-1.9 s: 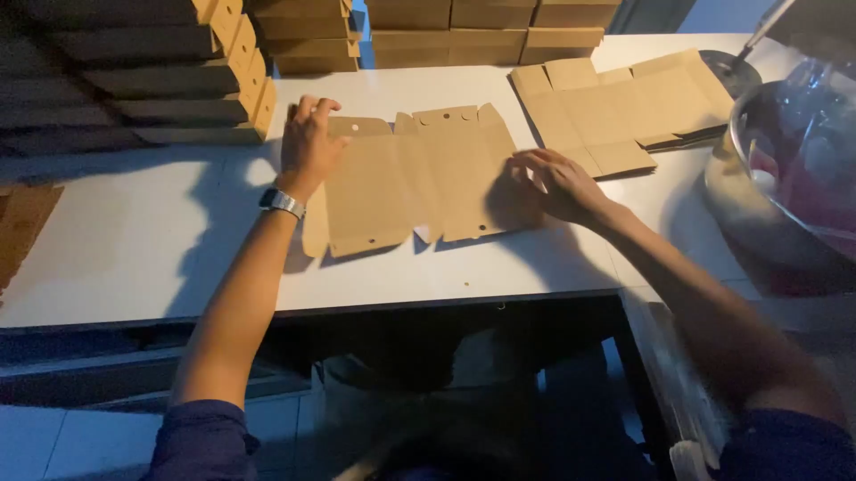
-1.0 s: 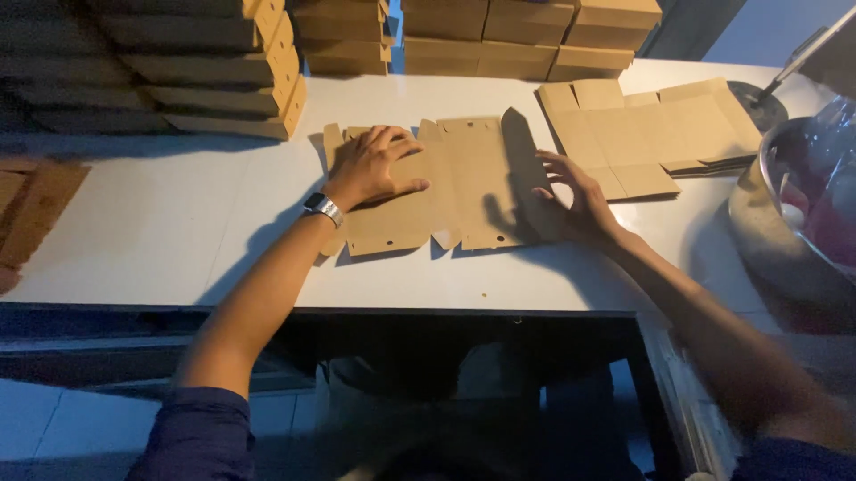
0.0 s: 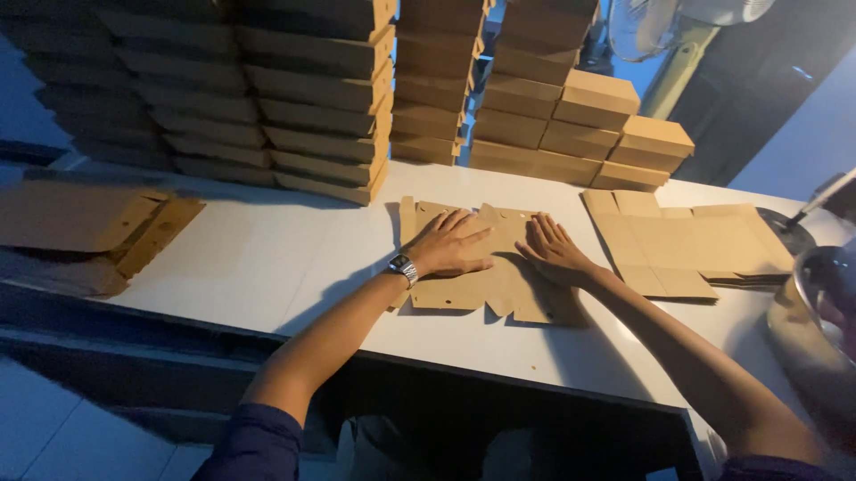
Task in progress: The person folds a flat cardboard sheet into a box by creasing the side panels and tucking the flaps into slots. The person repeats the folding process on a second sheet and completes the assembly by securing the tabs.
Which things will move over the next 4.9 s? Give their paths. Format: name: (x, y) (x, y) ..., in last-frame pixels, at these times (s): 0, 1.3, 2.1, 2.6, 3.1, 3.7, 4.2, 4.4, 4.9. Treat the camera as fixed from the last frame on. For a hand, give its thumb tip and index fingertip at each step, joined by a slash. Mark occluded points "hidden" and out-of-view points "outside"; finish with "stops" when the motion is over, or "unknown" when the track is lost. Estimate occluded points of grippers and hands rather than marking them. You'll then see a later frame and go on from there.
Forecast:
brown cardboard box blank: (492, 262) (491, 260) (496, 259) (496, 258) (503, 258) (516, 260) (493, 257) (482, 249) (468, 264)
left hand: (492, 265)/(493, 230) (494, 268)/(496, 233) (495, 265)/(496, 230) (499, 265)/(498, 230) (500, 264)/(497, 234) (502, 279)/(507, 241) (509, 281)/(507, 239) (489, 255)/(484, 225) (476, 224)/(478, 215)
right hand: (508, 251)/(524, 223) (523, 300)/(530, 260) (519, 265)/(534, 233) (543, 301)/(541, 252) (597, 264)/(594, 238) (635, 234)/(588, 237) (539, 253)/(516, 237) (511, 242)/(496, 227) (476, 289)/(480, 256)

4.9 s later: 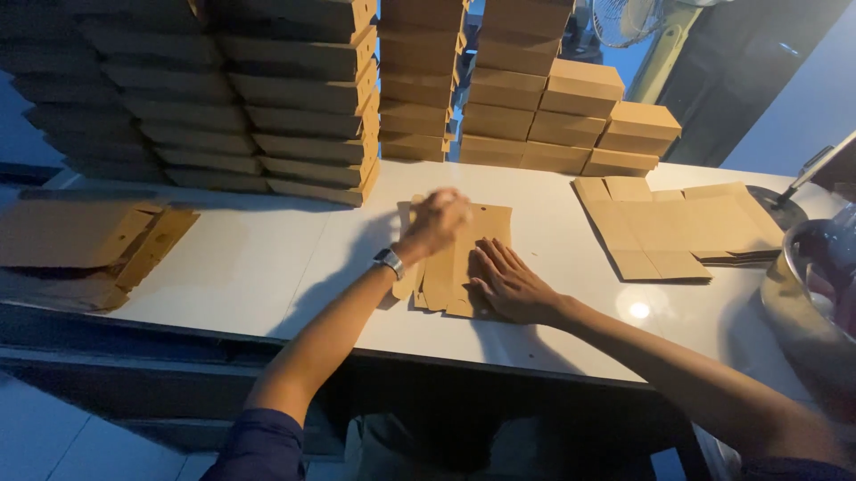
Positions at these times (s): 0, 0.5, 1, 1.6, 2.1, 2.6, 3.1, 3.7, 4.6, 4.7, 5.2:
brown cardboard box blank: (460, 259) (475, 262) (469, 256) (469, 260) (469, 259) (469, 257) (465, 257) (462, 257) (508, 264) (511, 258) (465, 244)
left hand: (466, 219)/(467, 210) (481, 250)/(475, 244) (472, 247)/(481, 227) (477, 246)/(488, 222) (479, 245)/(485, 222) (481, 244)/(481, 224) (461, 230)/(461, 217) (458, 215)/(436, 218) (469, 266)/(465, 253) (459, 254)/(460, 246) (449, 197)/(447, 193)
right hand: (468, 283)/(470, 251) (469, 246)/(486, 219) (470, 282)/(491, 246) (474, 257)/(494, 228) (495, 288)/(503, 251) (503, 290)/(505, 253) (511, 289)/(508, 281) (524, 260)/(521, 264) (584, 247)/(541, 252) (592, 244)/(541, 243) (512, 289)/(512, 253)

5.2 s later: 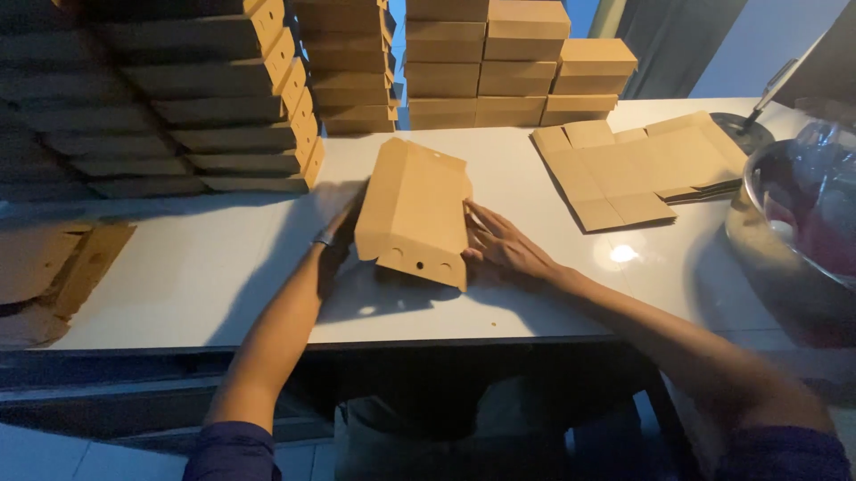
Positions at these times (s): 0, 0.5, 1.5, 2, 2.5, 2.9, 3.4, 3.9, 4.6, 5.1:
brown cardboard box blank: (417, 214) (415, 223) (401, 257) (424, 262) (418, 259) (426, 258) (420, 259) (418, 257) stops
left hand: (395, 166)/(396, 162) (412, 189)/(382, 159) (433, 211)/(425, 181) (461, 250)/(460, 211) (457, 255)/(461, 213) (459, 254)/(460, 215) (459, 254)/(458, 214) (458, 254)/(461, 215) (408, 218)/(365, 225) (404, 262)/(404, 213)
right hand: (467, 254)/(462, 217) (465, 252)/(452, 211) (454, 261)/(439, 231) (460, 266)/(462, 225) (458, 300)/(473, 248) (466, 238)/(462, 209) (481, 326)/(477, 290) (466, 304)/(468, 252) (464, 242)/(478, 228) (548, 184)/(513, 211)

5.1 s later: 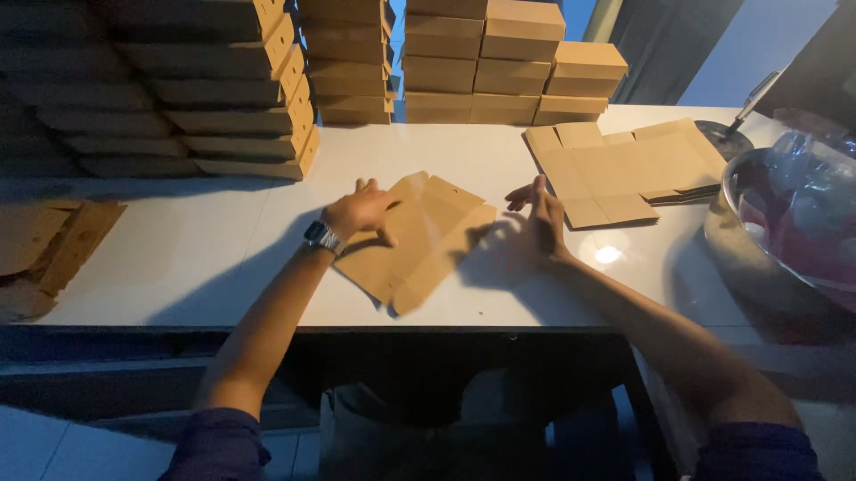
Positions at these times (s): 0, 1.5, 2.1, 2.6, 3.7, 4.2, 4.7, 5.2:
brown cardboard box blank: (415, 240) (447, 198) (454, 188) (457, 179) (446, 216) stops
left hand: (397, 250)/(399, 202) (405, 174)/(381, 163) (427, 172)/(417, 177) (420, 207)/(419, 173) (352, 114)/(351, 114) (423, 203)/(407, 180) stops
right hand: (541, 178)/(506, 203) (505, 186)/(495, 186) (480, 206)/(492, 183) (468, 229)/(488, 173) (449, 260)/(441, 263) (491, 224)/(524, 189) (469, 240)/(491, 205) (504, 210)/(486, 188)

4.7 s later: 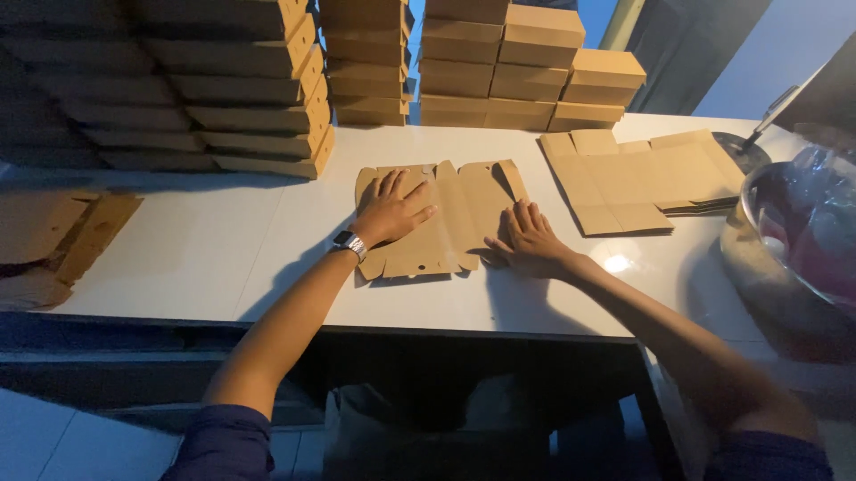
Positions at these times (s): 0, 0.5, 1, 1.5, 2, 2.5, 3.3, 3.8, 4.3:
right hand: (483, 243)/(506, 209) (518, 214)/(501, 191) (518, 209)/(509, 185) (520, 276)/(525, 240) (493, 193)/(508, 173) (527, 239)/(505, 219) (547, 242)/(543, 243) (562, 273)/(540, 244) (546, 243)/(548, 220)

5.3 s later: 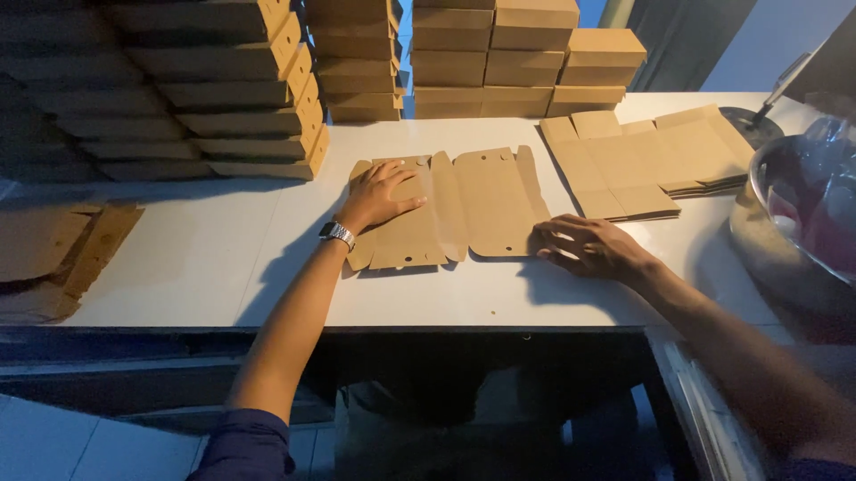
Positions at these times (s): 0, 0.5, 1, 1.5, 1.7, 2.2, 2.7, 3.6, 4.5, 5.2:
left hand: (425, 202)/(417, 175) (427, 195)/(418, 177) (424, 196)/(420, 176) (427, 192)/(418, 174) (428, 192)/(426, 180) (479, 261)/(477, 233) (478, 256)/(471, 235) (477, 240)/(470, 242) (470, 243)/(472, 245) (479, 254)/(485, 254)
right hand: (544, 255)/(545, 243) (546, 253)/(542, 245) (557, 226)/(553, 218) (546, 240)/(559, 240) (537, 253)/(549, 249) (540, 247)/(537, 229) (550, 228)/(550, 215) (559, 220)/(548, 219) (529, 261)/(512, 246) (535, 249)/(519, 250)

